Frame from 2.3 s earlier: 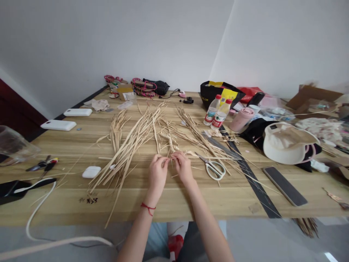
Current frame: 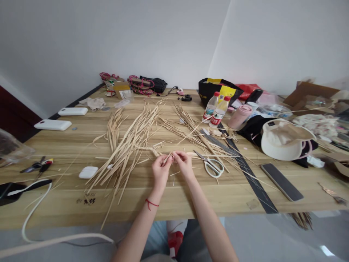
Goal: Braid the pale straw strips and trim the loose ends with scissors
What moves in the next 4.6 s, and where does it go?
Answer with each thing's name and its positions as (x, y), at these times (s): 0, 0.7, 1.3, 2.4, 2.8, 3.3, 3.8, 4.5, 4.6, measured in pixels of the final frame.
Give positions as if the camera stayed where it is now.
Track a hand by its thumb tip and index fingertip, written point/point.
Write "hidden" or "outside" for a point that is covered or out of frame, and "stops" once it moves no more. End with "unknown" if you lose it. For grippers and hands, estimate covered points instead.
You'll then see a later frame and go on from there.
pale straw braid: (156, 153) (171, 146) (170, 145) (157, 149) (158, 149) (159, 149) (170, 145) stops
left hand: (172, 157)/(170, 157) (164, 160)/(165, 162) (174, 160)/(174, 157) (172, 157)/(172, 157) (174, 157)/(174, 157) (173, 157)/(173, 156) (174, 156)/(174, 162) (169, 157)/(171, 159) (169, 157)/(171, 159)
right hand: (173, 154)/(172, 154) (180, 152)/(177, 153) (180, 151)/(178, 152) (176, 154)/(175, 154) (178, 153)/(177, 153) (176, 153)/(175, 153) (179, 154)/(175, 153) (175, 156)/(170, 156) (175, 156)/(171, 157)

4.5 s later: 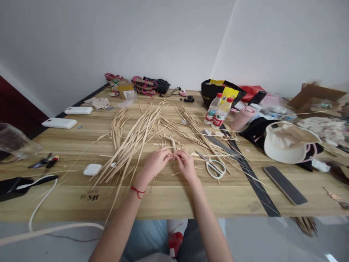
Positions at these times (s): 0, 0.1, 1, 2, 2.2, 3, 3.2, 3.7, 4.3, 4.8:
pale straw braid: (173, 143) (172, 143) (164, 145) (169, 143) (177, 141) (178, 142) (172, 141) (162, 145) (158, 149) (161, 147)
left hand: (171, 156)/(173, 159) (171, 156)/(173, 158) (177, 159)/(180, 156) (180, 157)/(180, 155) (179, 156)/(179, 157) (174, 156)/(177, 159) (174, 154)/(176, 157) (176, 156)/(177, 156) (176, 159)/(177, 158) (176, 161)/(179, 158)
right hand: (176, 156)/(172, 156) (177, 156)/(173, 156) (181, 152)/(180, 151) (183, 151)/(181, 151) (184, 152)/(181, 152) (180, 154)/(176, 153) (179, 154)/(176, 154) (180, 152)/(179, 152) stops

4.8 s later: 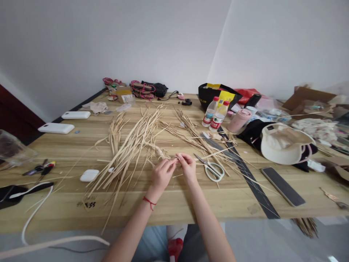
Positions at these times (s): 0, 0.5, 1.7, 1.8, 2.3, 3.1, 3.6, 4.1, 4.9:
pale straw braid: (160, 151) (157, 154) (156, 155) (156, 155) (179, 145) (176, 145) (165, 146) (162, 148) (164, 147)

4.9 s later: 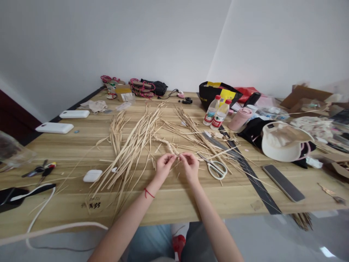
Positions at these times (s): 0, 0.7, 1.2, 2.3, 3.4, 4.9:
pale straw braid: (168, 146) (182, 144) (176, 144) (172, 146) (182, 144) (169, 148)

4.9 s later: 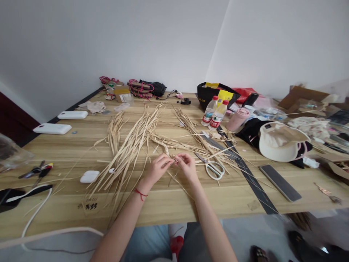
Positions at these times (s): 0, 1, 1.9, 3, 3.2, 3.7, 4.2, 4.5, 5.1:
pale straw braid: (166, 148) (169, 147) (177, 144) (174, 145) (174, 145) (168, 147) (165, 148) (165, 148) (168, 146)

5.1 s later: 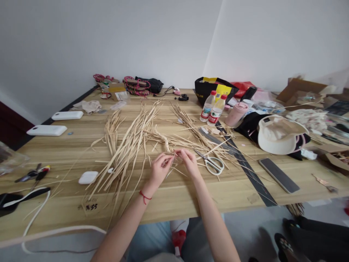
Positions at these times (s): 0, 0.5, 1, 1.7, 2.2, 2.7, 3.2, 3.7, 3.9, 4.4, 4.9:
right hand: (180, 154)/(176, 152) (171, 167)/(172, 150) (172, 161)/(173, 152) (174, 159)/(174, 152) (173, 157)/(174, 151) (175, 156)/(175, 152) (177, 157)/(175, 152) (176, 157)/(176, 152) (175, 156)/(176, 153) (175, 157)/(175, 153) (179, 152)/(175, 152)

